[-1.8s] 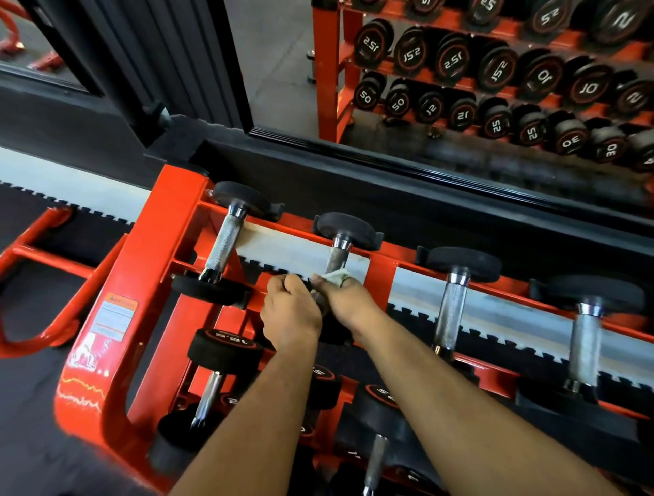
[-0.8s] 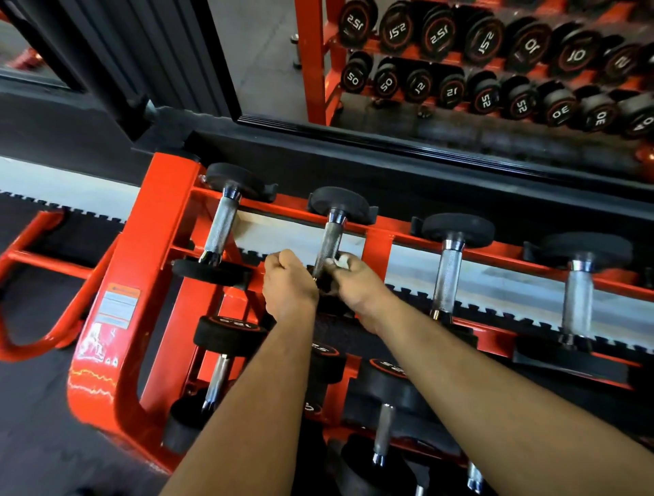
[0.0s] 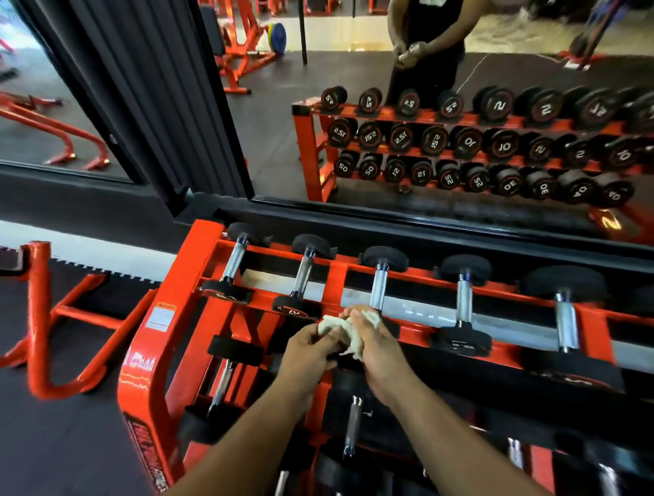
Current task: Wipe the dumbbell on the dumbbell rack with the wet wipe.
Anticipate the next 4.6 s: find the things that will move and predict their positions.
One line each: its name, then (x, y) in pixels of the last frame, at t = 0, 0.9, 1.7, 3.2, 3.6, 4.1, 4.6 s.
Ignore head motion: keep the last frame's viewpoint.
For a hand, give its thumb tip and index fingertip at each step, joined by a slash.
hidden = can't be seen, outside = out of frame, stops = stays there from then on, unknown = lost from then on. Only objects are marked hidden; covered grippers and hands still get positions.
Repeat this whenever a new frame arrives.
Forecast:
white wet wipe: (347, 329) (360, 426) (466, 475) (480, 400) (435, 370) (383, 338) (369, 297)
left hand: (340, 331)/(342, 332) (366, 432)/(371, 428) (427, 450)/(432, 446) (451, 378)/(453, 364) (421, 343)/(427, 357) (364, 314)/(368, 325) (346, 299)/(346, 300)
right hand: (351, 314)/(341, 319) (392, 419)/(387, 428) (507, 453)/(487, 453) (499, 381)/(496, 397) (445, 350)/(449, 364) (386, 334)/(382, 327) (390, 302)/(365, 293)

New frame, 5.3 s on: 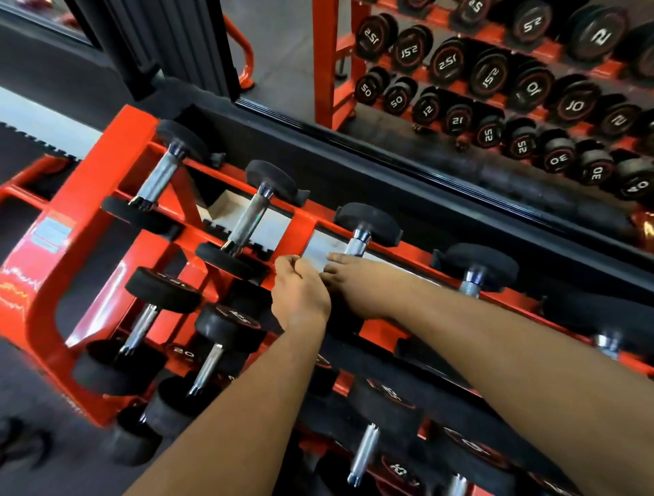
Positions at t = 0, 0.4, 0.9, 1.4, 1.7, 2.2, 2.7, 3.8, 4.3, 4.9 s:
white wet wipe: hidden hidden hidden hidden hidden (353, 246) hidden (365, 263) (350, 251) (348, 249)
right hand: (339, 295)/(331, 292) (344, 297)/(333, 289) (335, 286)/(331, 286) (354, 298)/(331, 285) (336, 285)/(328, 284) (359, 289)/(340, 273) (340, 258)/(343, 259) (355, 237)/(339, 249) (342, 229)/(339, 239) (343, 230)/(337, 246)

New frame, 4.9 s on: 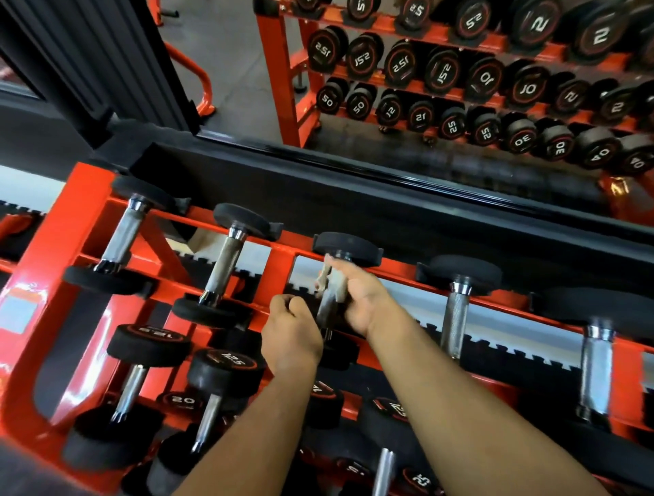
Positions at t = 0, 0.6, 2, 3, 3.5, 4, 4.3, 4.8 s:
white wet wipe: (331, 280) (325, 291) (348, 286) (440, 432) (485, 425) (469, 331) (464, 321) (454, 323)
left hand: (288, 301)/(295, 297) (288, 302)/(295, 298) (286, 300)/(293, 300) (427, 421)/(445, 434) (423, 428)/(416, 428) (419, 340)/(409, 342) (409, 336)/(392, 332) (406, 333)/(399, 329)
right hand: (323, 262)/(319, 279) (314, 277)/(309, 293) (344, 303)/(332, 288) (456, 462)/(470, 390) (498, 418)/(491, 403) (498, 343)/(467, 315) (478, 364)/(439, 348) (475, 364)/(441, 354)

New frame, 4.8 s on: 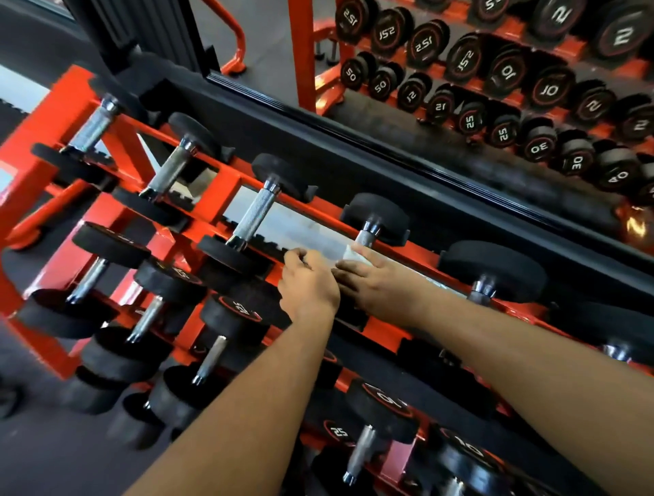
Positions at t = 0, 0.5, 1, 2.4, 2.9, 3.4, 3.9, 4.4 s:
white wet wipe: (354, 256) (344, 247) hidden (356, 231) (358, 223) (390, 264) (355, 242) (357, 245)
left hand: (304, 253)/(306, 254) (308, 251)/(303, 249) (310, 252)/(304, 248) (315, 252)/(309, 247) (317, 251)/(314, 251) (318, 254)/(315, 249) stops
right hand: (361, 294)/(338, 282) (351, 292)/(326, 276) (346, 279)/(334, 274) (351, 277)/(338, 260) (348, 257)/(343, 256) (388, 261)/(385, 245) (348, 231)/(343, 240) (356, 223)/(351, 235)

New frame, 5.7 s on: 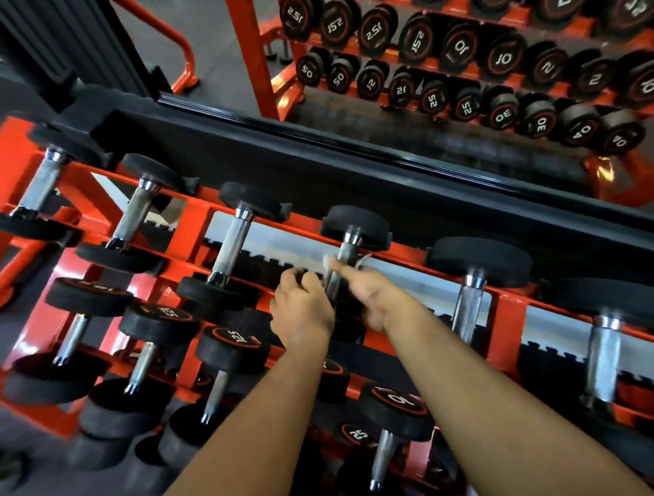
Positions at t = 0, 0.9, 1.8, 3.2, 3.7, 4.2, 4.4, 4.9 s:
white wet wipe: (335, 266) hidden outside (562, 352) (444, 309) (440, 310) (455, 310) hidden
left hand: (300, 276)/(299, 269) (294, 276)/(297, 271) outside (437, 372)/(420, 364) (408, 325)/(390, 326) (412, 326)/(399, 327) (416, 327)/(407, 330) (426, 325)/(415, 326)
right hand: (325, 261)/(320, 284) (358, 313)/(332, 310) outside (582, 370)/(568, 324) (455, 346)/(426, 338) (454, 344)/(424, 333) (478, 351)/(441, 340) (459, 343)/(443, 335)

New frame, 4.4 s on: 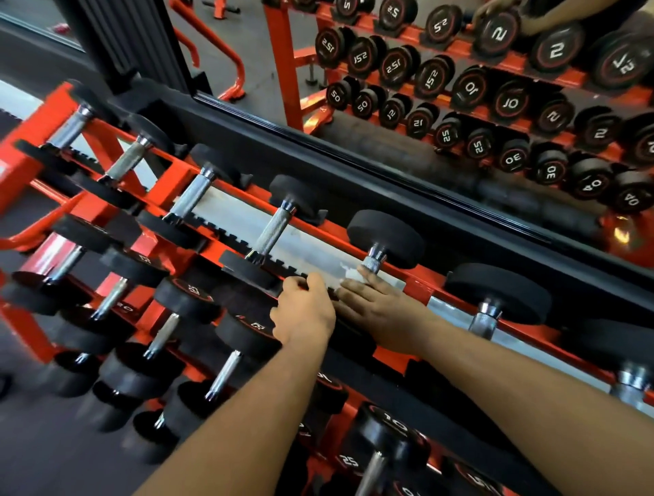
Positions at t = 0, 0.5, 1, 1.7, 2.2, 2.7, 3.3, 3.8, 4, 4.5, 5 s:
white wet wipe: (355, 276) hidden hidden (357, 251) (358, 281) (371, 278) (359, 269) (356, 277) (358, 277) (357, 279) (378, 284)
left hand: (308, 276)/(307, 283) (315, 274)/(316, 282) (316, 273)/(321, 287) (319, 273)/(323, 289) (320, 273)/(324, 288) (318, 273)/(321, 289) stops
right hand: (368, 315)/(338, 300) (352, 304)/(343, 298) (345, 303)/(338, 299) (354, 290)/(347, 291) (367, 282)/(355, 256) (361, 270)/(352, 271) (349, 248)/(352, 259) (352, 261)/(347, 273) (344, 255)/(348, 264) (348, 264)/(343, 279) (355, 286)/(343, 297)

